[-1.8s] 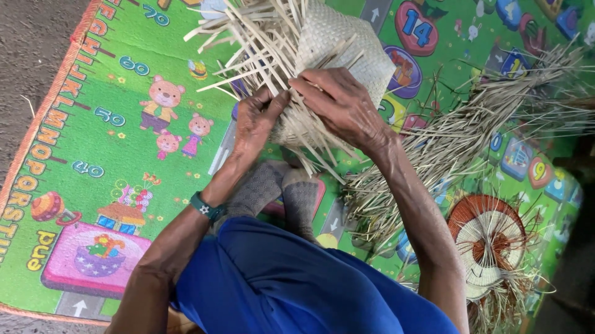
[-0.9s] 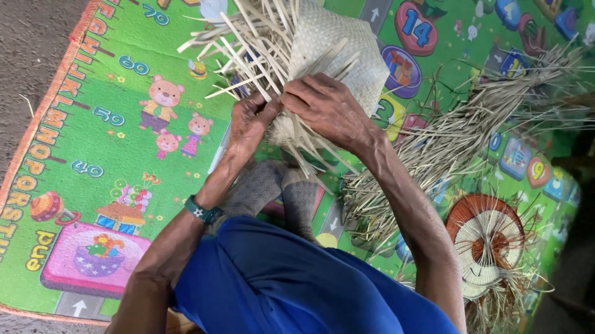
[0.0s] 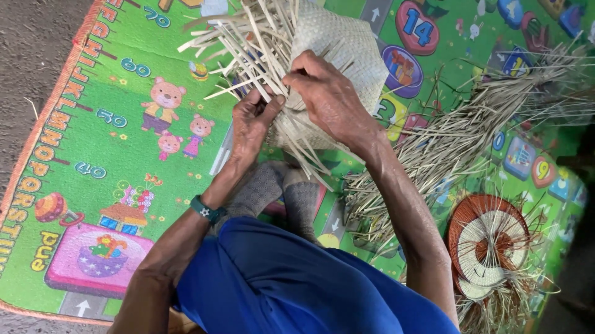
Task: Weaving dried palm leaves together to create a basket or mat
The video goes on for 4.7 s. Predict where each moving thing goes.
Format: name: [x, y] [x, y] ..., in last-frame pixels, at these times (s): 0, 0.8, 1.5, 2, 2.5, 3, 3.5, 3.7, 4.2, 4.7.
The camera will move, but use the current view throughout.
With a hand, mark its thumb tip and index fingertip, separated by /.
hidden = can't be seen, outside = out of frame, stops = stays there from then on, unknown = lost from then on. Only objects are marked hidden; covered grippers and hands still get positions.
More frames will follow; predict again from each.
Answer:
partly woven palm leaf basket: [318, 67] [317, 65] [317, 68] [317, 74] [321, 63] [395, 52] [357, 60] [346, 61] [347, 63] [350, 64]
left hand: [284, 102]/[278, 100] [279, 98]/[280, 104] [276, 96]/[280, 97] [280, 87]/[280, 97] [300, 46]/[299, 64] [371, 3]/outside [313, 93]/[312, 107] [309, 93]/[306, 93] [303, 105]/[300, 101] [319, 107]/[318, 98]
right hand: [303, 90]/[285, 85] [294, 92]/[294, 98] [278, 98]/[280, 101] [306, 138]/[295, 133] [300, 189]/[289, 175] [335, 192]/[337, 185] [352, 188]/[352, 184] [370, 153]/[370, 147] [335, 94]/[320, 87] [337, 99]/[320, 84]

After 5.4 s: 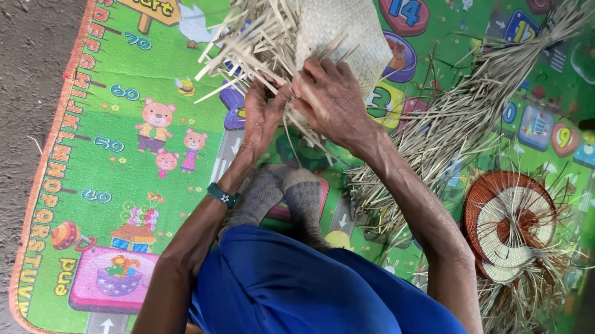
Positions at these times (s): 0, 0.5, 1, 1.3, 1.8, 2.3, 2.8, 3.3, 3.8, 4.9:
partly woven palm leaf basket: [318, 54] [316, 47] [315, 67] [315, 71] [318, 69] [307, 52] stops
left hand: [292, 88]/[280, 88] [288, 106]/[287, 110] [292, 112]/[287, 126] [293, 122]/[296, 110] [285, 110]/[290, 121] [277, 92]/[269, 117] [267, 74]/[259, 101] [268, 95]/[265, 91] [269, 93]/[271, 87] [274, 102]/[271, 98]
right hand: [296, 100]/[302, 89] [273, 130]/[277, 137] [295, 66]/[300, 61] [295, 47]/[301, 66] outside/[326, 18] [276, 88]/[275, 87] [285, 77]/[279, 69] [279, 76]/[280, 77] [267, 80]/[273, 79] [268, 76]/[275, 73]

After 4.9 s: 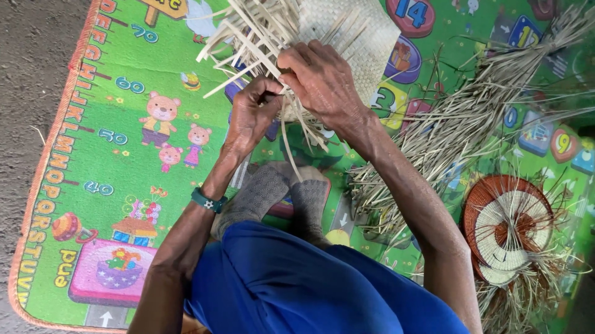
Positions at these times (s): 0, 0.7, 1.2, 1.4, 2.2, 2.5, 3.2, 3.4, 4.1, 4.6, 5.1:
left hand: [285, 101]/[283, 97] [288, 98]/[282, 96] [287, 104]/[281, 101] [286, 110]/[292, 102] [289, 104]/[291, 94] [288, 101]/[289, 95] [291, 97]/[289, 102] stops
right hand: [282, 75]/[289, 72] [286, 90]/[292, 90] [289, 90]/[279, 90] [278, 89]/[274, 86] [301, 90]/[288, 79] [296, 81]/[310, 86] [304, 75]/[311, 73] [327, 50]/[335, 48] [294, 91]/[283, 66] [294, 84]/[298, 82] [295, 85]/[292, 79]

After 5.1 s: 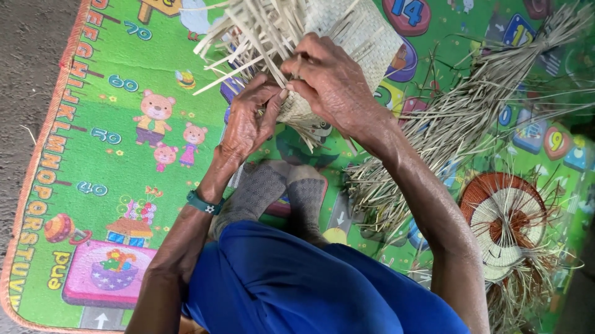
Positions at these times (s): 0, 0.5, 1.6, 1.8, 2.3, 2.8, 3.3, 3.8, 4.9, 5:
left hand: [288, 96]/[287, 103] [289, 101]/[290, 103] [288, 104]/[292, 104] [289, 99]/[295, 94] [286, 83]/[290, 89] [285, 87]/[288, 93] [287, 92]/[293, 90] [295, 101]/[295, 102] [286, 98]/[287, 96] [284, 93]/[281, 100]
right hand: [294, 83]/[291, 77] [295, 77]/[297, 75] [300, 75]/[297, 77] [298, 80]/[293, 78] [308, 101]/[294, 91] [308, 81]/[296, 77] [304, 87]/[296, 82] [300, 79]/[304, 82] [296, 90]/[295, 92] [297, 90]/[294, 91]

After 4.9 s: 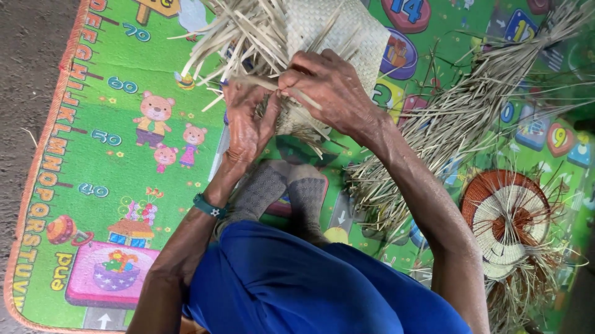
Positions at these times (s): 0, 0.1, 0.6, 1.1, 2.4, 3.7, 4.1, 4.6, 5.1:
partly woven palm leaf basket: [311, 54] [309, 53] [305, 53] [305, 57] [305, 56] [304, 58] [303, 56] [298, 61] [303, 66]
left hand: [281, 97]/[282, 95] [279, 93]/[276, 100] [269, 84]/[267, 105] [272, 91]/[261, 114] [275, 96]/[278, 99] [277, 101]/[272, 86] [273, 99]/[263, 98] [267, 97]/[264, 95] [268, 102]/[268, 99]
right hand: [291, 89]/[290, 91] [291, 89]/[288, 90] [294, 102]/[283, 97] [289, 88]/[284, 83] [294, 84]/[289, 80] [271, 98]/[278, 84] [270, 99]/[286, 98] [296, 139]/[285, 126] [281, 122]/[277, 100]

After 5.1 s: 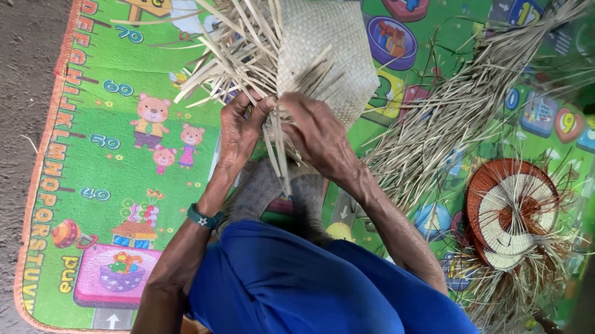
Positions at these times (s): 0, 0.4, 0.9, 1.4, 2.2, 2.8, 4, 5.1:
partly woven palm leaf basket: [305, 63] [313, 54] [342, 20] [465, 24] [421, 62] [405, 77] [385, 66] [375, 78]
left hand: [270, 101]/[270, 99] [278, 81]/[276, 82] [273, 4]/[253, 21] outside [394, 96]/[378, 96] [357, 95]/[362, 78] [351, 89]/[329, 84] [286, 48]/[324, 62]
right hand: [283, 122]/[279, 100] [292, 117]/[284, 110] [336, 97]/[340, 84] [434, 74]/[446, 63] [411, 112]/[421, 101] [408, 102]/[418, 88] [371, 112]/[382, 108] [325, 182]/[322, 177]

